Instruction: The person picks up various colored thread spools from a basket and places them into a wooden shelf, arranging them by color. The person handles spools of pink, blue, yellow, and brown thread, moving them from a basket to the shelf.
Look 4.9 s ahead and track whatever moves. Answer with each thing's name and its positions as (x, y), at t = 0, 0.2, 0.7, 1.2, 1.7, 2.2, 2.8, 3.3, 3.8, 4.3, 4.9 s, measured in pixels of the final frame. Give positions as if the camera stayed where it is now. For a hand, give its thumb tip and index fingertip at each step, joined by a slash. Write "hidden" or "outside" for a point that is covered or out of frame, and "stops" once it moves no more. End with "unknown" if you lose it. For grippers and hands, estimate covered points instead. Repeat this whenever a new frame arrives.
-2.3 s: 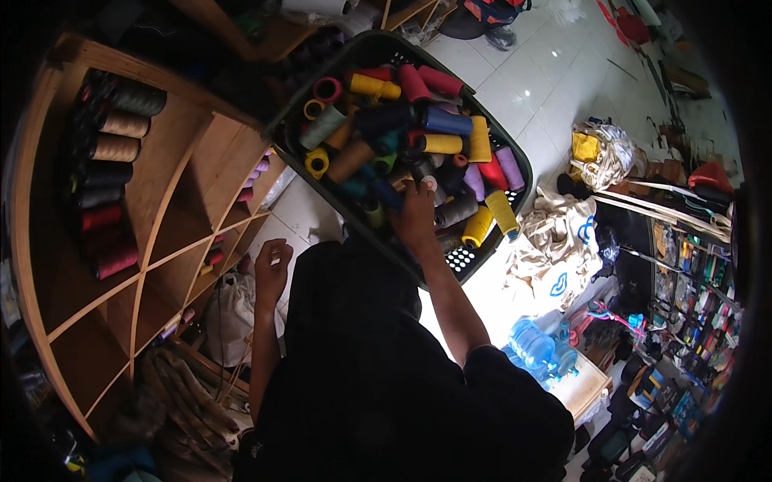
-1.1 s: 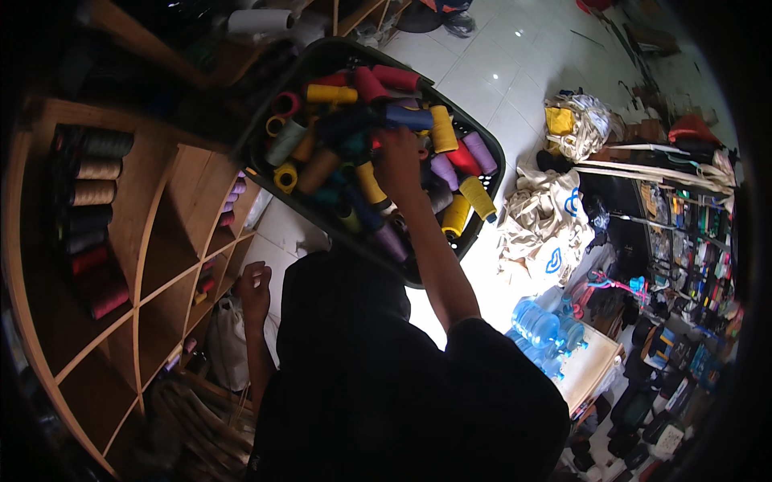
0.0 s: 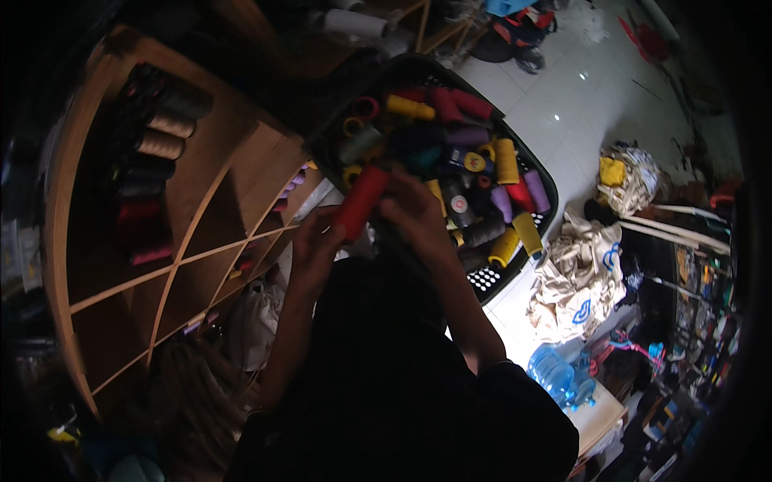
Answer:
red thread spool: (361, 202) (339, 200) (259, 214) (204, 240) (165, 259) (151, 271) (136, 276) (159, 327) (111, 301) (117, 294) (113, 318)
left hand: (339, 226)/(339, 209) (339, 232)/(327, 216) (281, 243)/(269, 237) (217, 270)/(215, 260) (196, 283)/(181, 280) (172, 294)/(170, 290) (161, 297)/(151, 299) (162, 333)/(156, 310) (154, 301)/(140, 310) (146, 315)/(130, 301) (165, 318)/(128, 313)
right hand: (380, 205)/(385, 175) (347, 213)/(354, 194) (303, 204)/(308, 208) (244, 227)/(247, 214) (207, 243)/(210, 239) (182, 251)/(181, 238) (173, 281)/(182, 282) (164, 281)/(181, 276) (132, 305)/(134, 299) (149, 285)/(157, 284) (149, 302)/(119, 312)

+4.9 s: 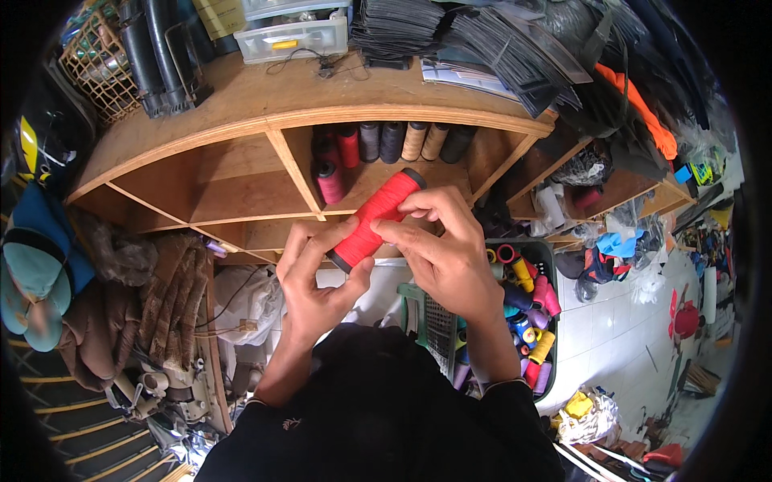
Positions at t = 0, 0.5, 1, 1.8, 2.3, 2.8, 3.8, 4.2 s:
red thread spool: (376, 219) (368, 205) (395, 209) (356, 158) (352, 162) stops
left hand: (364, 259)/(349, 221) (354, 242)/(336, 215) (357, 235)/(362, 220) (370, 221)/(355, 208) (362, 226)/(353, 222) (404, 268)/(390, 232) (388, 278)/(416, 294) (306, 296)/(308, 298)
right hand: (400, 246)/(386, 224) (411, 240)/(418, 225) (389, 232)/(394, 198) (350, 174)/(368, 151) (349, 179)/(363, 156) (407, 234)/(384, 233) (461, 301)/(468, 291) (530, 293)/(545, 301)

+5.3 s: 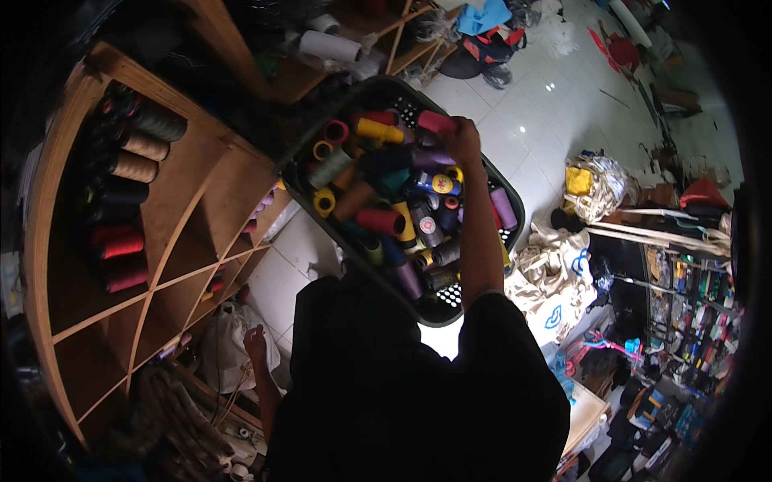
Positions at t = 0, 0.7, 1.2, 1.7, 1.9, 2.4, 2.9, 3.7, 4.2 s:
large pink thread spool: (438, 124) (297, 248) (275, 256) (262, 261) (236, 274) (211, 296) (218, 295) (220, 294) (259, 256)
left hand: (258, 325)/(256, 325) (315, 269)/(289, 246) (302, 269)/(274, 253) (280, 278)/(247, 262) (251, 281)/(228, 271) (227, 300)/(209, 293) (234, 304)/(215, 293) (234, 300)/(218, 291) (273, 269)/(253, 244)
right hand: (440, 131)/(452, 119) (283, 261)/(286, 216) (259, 264)/(260, 231) (255, 282)/(244, 243) (213, 222)/(209, 187) (164, 111)/(150, 105) (122, 95)/(120, 88) (126, 107)/(126, 103) (264, 291)/(254, 227)

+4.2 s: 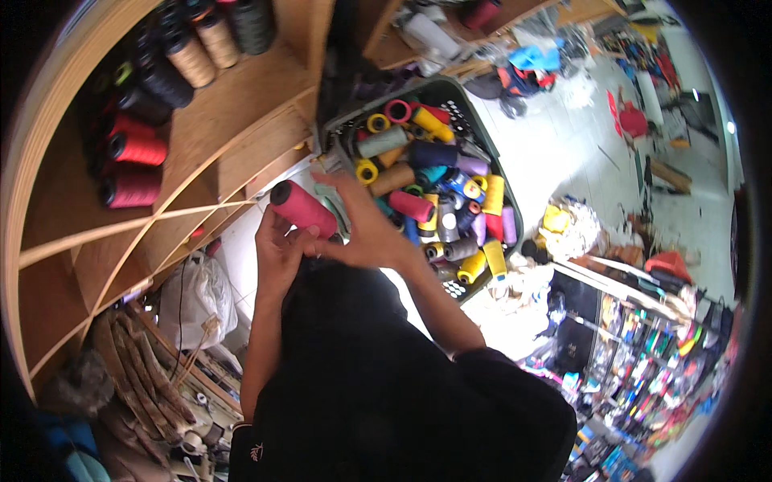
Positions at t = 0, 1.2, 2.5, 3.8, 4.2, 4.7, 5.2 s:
large pink thread spool: (303, 210) (441, 194) stops
slim pink thread spool: hidden hidden (228, 205) (207, 242) (212, 242) (212, 246) (215, 248)
left hand: (317, 227)/(296, 195) (261, 247)/(256, 239) (252, 217)/(209, 189) (230, 240)/(213, 232) (233, 243)/(211, 232) (233, 246)/(215, 237) (234, 249)/(214, 239)
right hand: (310, 248)/(318, 177) outside (247, 222)/(228, 199) (254, 34)/(258, 15) (255, 36)/(261, 15) (223, 32)/(246, 5) (238, 31)/(255, 4)

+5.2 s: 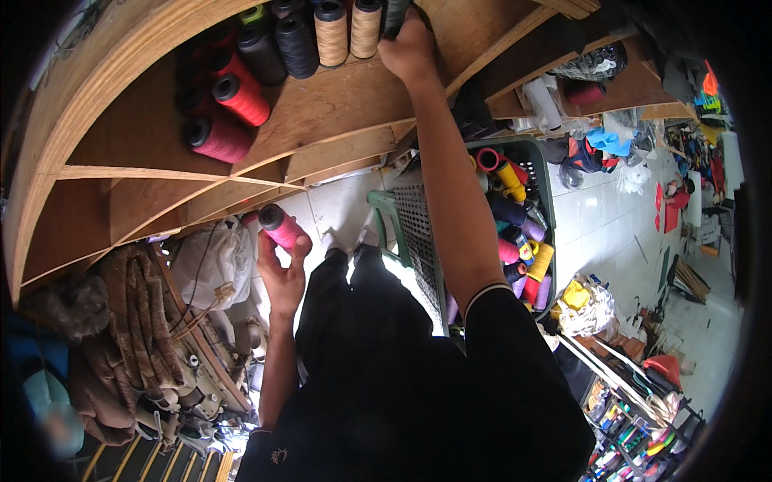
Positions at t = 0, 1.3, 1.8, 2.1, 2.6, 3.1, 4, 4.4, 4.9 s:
large pink thread spool: (507, 251) (507, 251) (507, 251) (507, 251) (507, 251) (507, 251) (498, 249) (509, 253) (431, 234)
slim pink thread spool: (283, 229) (282, 226) (289, 197) (319, 116) (284, 73) (278, 74) stops
left hand: (303, 237)/(282, 219) (302, 235)/(282, 215) (316, 206)/(297, 192) (335, 146)/(296, 121) (286, 152)/(270, 136) (269, 172)/(262, 168) (332, 236)/(328, 236) (352, 241)/(350, 239) (430, 245)/(410, 210)
right hand: (380, 26)/(402, 6) (375, 58)/(376, 45) (368, 125)/(364, 78) (317, 147)/(323, 110) (283, 99)/(298, 65) (281, 98)/(299, 63) (497, 265)/(508, 239) (490, 261)/(505, 250) (416, 259)/(443, 221)

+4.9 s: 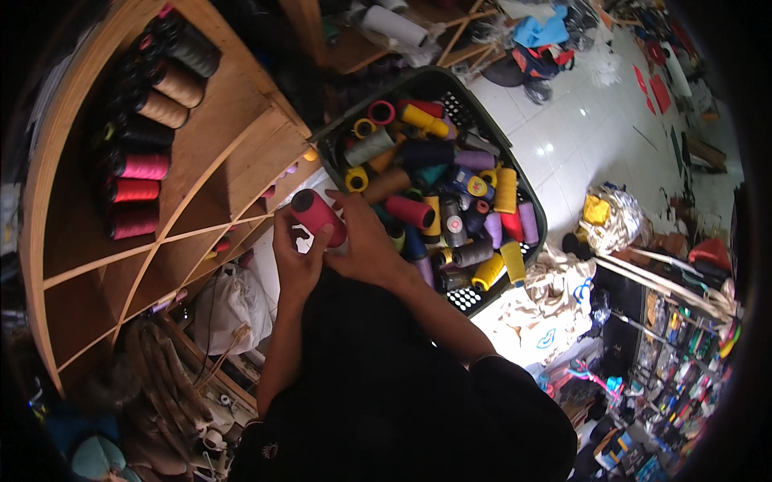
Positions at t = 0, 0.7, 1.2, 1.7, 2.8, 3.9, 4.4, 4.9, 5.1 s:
large pink thread spool: (318, 218) (184, 153) (144, 204) (147, 203) (155, 198) (145, 205) stops
left hand: (329, 228)/(302, 203) (206, 198)/(173, 192) (169, 241)/(159, 235) (174, 232)/(160, 226) (130, 230)/(119, 224) (251, 233)/(272, 211) (273, 255)/(281, 234) (258, 256)/(277, 225) (311, 250)/(302, 215)
right hand: (325, 247)/(332, 199) (205, 175)/(197, 137) (168, 212)/(155, 179) (169, 211)/(155, 183) (176, 213)/(169, 183) (263, 274)/(251, 230) (282, 210)/(254, 225) (282, 217)/(273, 219) (291, 209)/(260, 231)

